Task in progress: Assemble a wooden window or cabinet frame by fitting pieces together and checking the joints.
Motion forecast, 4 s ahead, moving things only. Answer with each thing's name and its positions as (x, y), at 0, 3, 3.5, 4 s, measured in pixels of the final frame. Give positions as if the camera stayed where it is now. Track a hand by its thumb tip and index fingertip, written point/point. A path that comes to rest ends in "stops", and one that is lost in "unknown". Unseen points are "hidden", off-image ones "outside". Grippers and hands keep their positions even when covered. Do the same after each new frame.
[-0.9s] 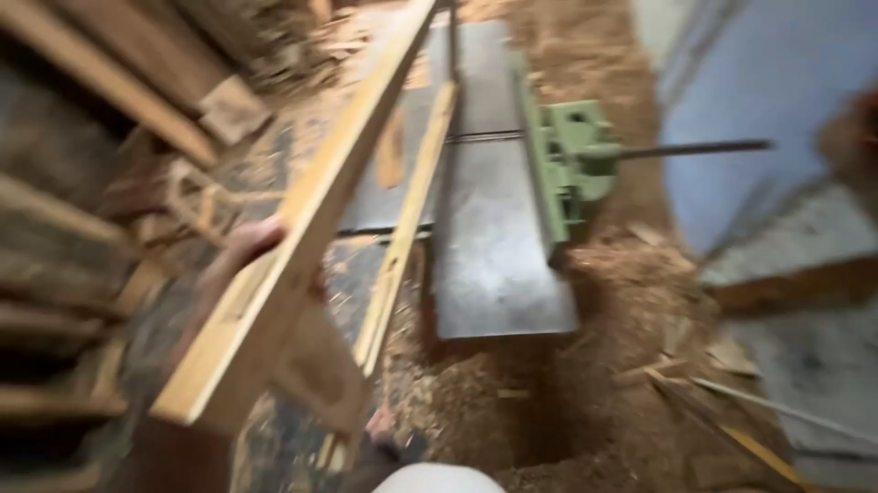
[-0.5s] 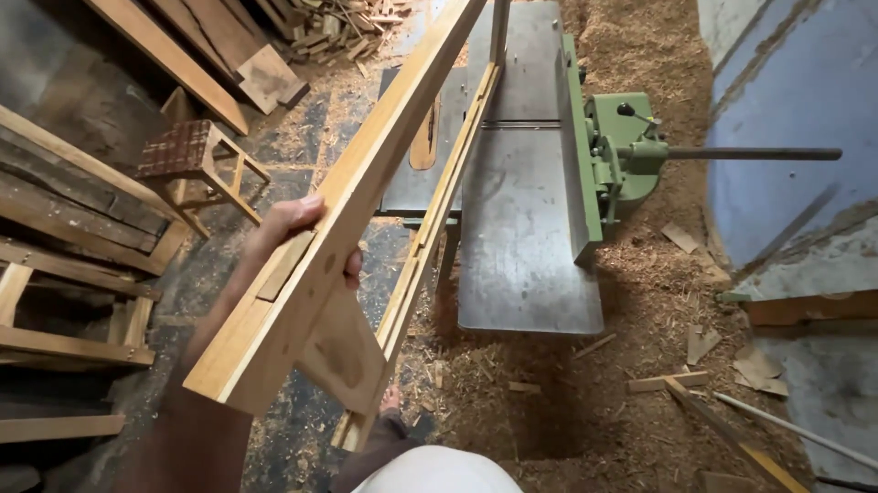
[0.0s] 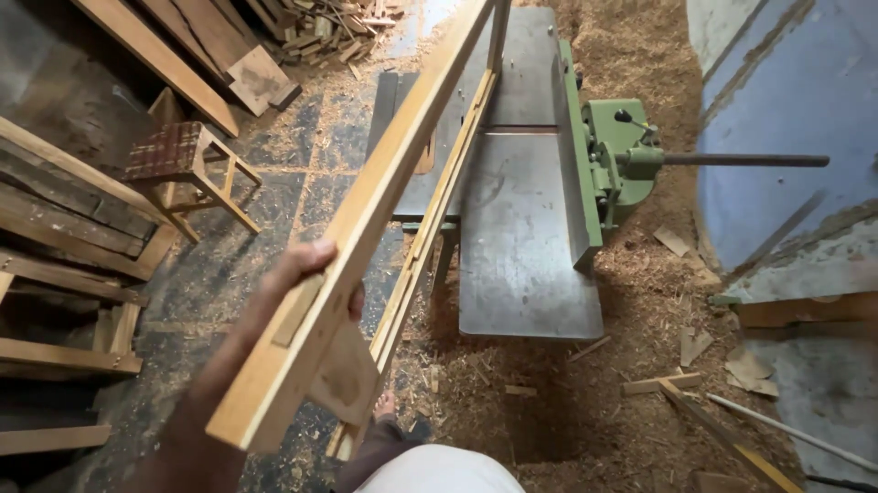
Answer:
rectangular wooden frame: (373, 226) (319, 102) (341, 101) (350, 80)
right hand: (762, 277)/(768, 250) (366, 147)/(374, 150) (379, 121)/(386, 129) (392, 107)/(399, 113)

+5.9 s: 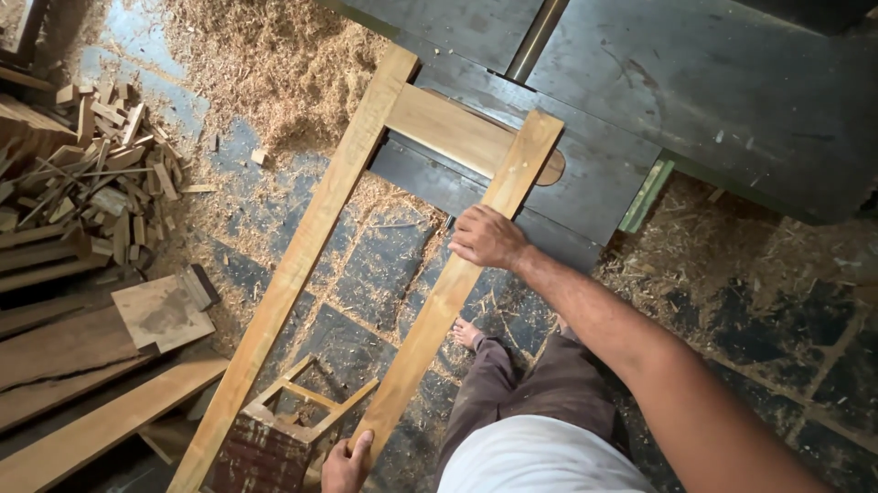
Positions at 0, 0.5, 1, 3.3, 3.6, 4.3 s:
rectangular wooden frame: (365, 274) (365, 268) (363, 263) (400, 351) (530, 343) (515, 327)
right hand: (450, 248)/(462, 242) (448, 245)/(458, 239) (446, 244)/(454, 237) outside (504, 460)/(467, 432) (523, 358)/(536, 355)

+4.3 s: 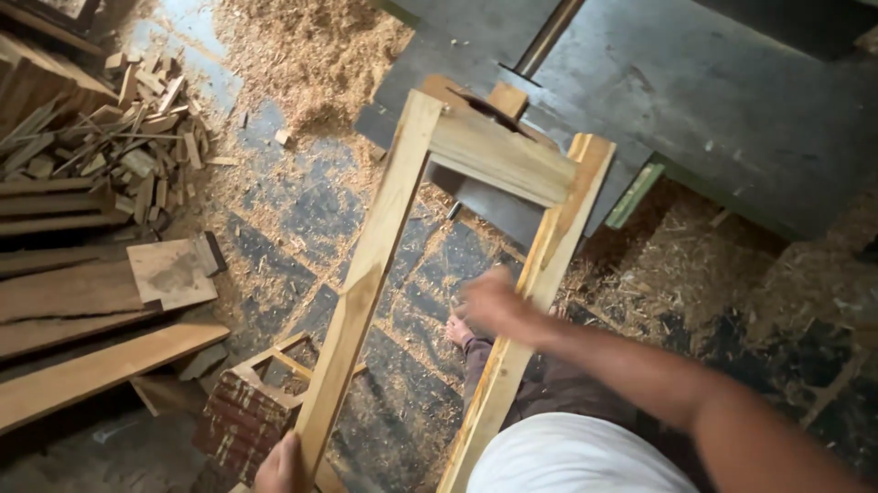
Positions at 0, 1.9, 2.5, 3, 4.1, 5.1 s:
rectangular wooden frame: (446, 288) (406, 284) (380, 261) (375, 252) (376, 242) (373, 234)
right hand: (449, 317)/(464, 317) (504, 241)/(508, 230) (479, 213)/(484, 205) (472, 206)/(477, 197) (465, 201)/(472, 195) (462, 199)/(467, 190)

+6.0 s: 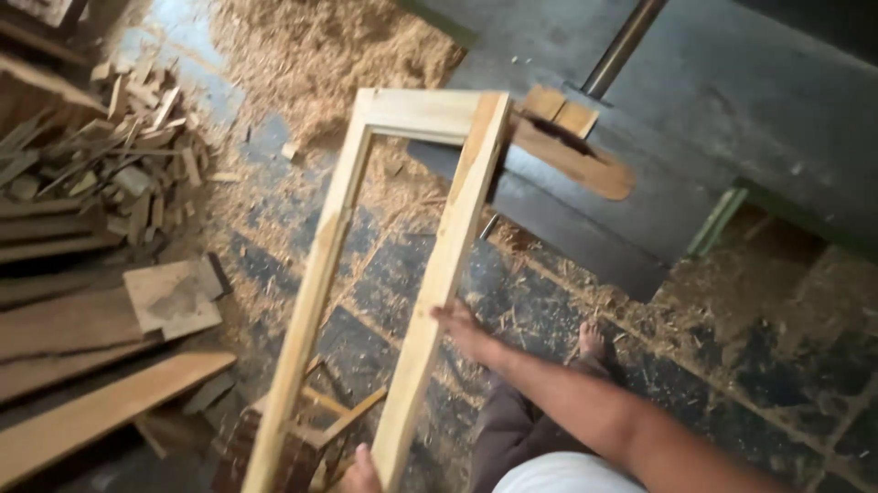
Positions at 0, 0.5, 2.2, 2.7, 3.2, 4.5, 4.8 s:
rectangular wooden frame: (377, 281) (340, 284) (381, 482) (433, 437) (478, 417) (446, 343) (446, 332)
left hand: (357, 442)/(358, 462) (379, 443)/(412, 444) unknown
right hand: (428, 295)/(447, 268) (361, 351)/(358, 329) (531, 405)/(497, 392) outside/(483, 480) outside/(523, 474) (556, 398)/(522, 373) (550, 394)/(513, 365)

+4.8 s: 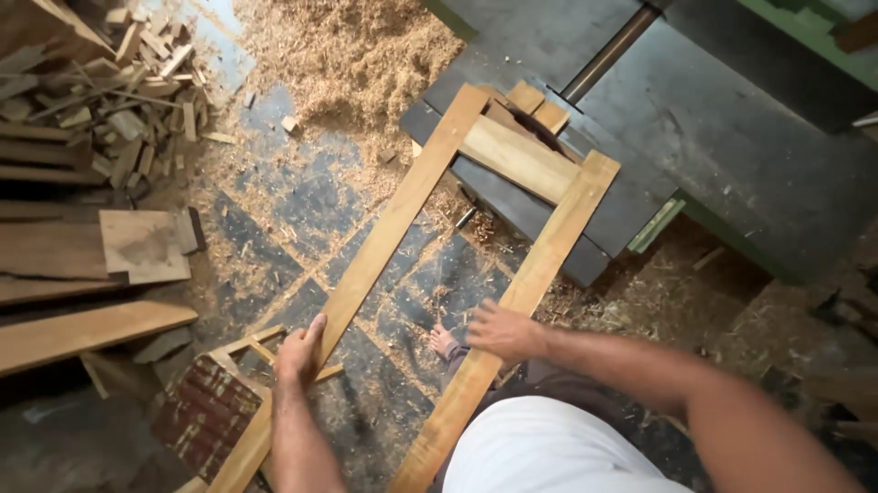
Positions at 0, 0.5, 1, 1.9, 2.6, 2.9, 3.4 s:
rectangular wooden frame: (418, 294) (415, 290) (401, 287) (397, 277) (398, 272) (398, 268) (396, 259)
left hand: (323, 318)/(314, 338) (370, 402)/(345, 402) (383, 446)/(365, 463) (354, 411)/(340, 435) (357, 407)/(342, 431) (354, 404)/(339, 427) (349, 397)/(337, 410)
right hand: (505, 365)/(475, 333) (488, 370)/(470, 347) (518, 260)/(518, 244) (508, 237)/(512, 217) (507, 235)/(512, 214) (505, 232)/(510, 212) (501, 228)/(506, 209)

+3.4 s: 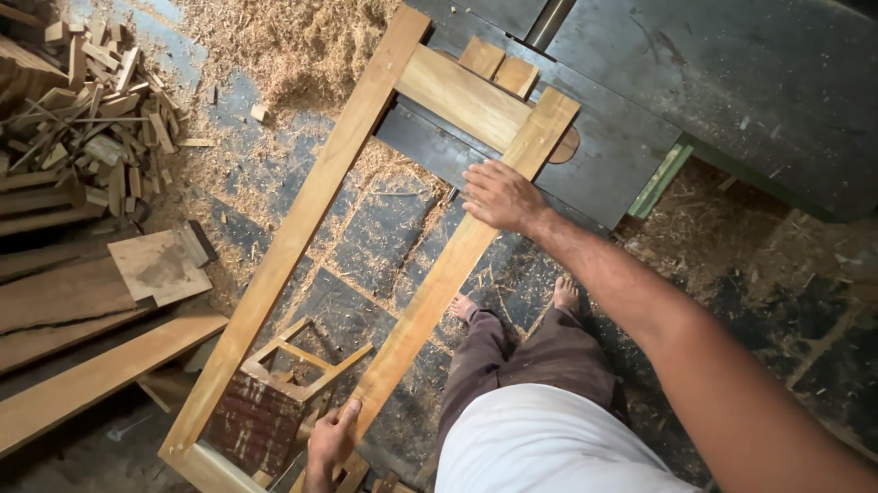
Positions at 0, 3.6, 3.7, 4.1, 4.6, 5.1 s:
rectangular wooden frame: (365, 263) (525, 289) (506, 282) (491, 280) (475, 285) (448, 281)
right hand: (463, 208)/(466, 184) (444, 316)/(436, 307) (442, 297)/(437, 295) (533, 290)/(546, 281) (544, 282)/(564, 278) (541, 276)/(552, 267)

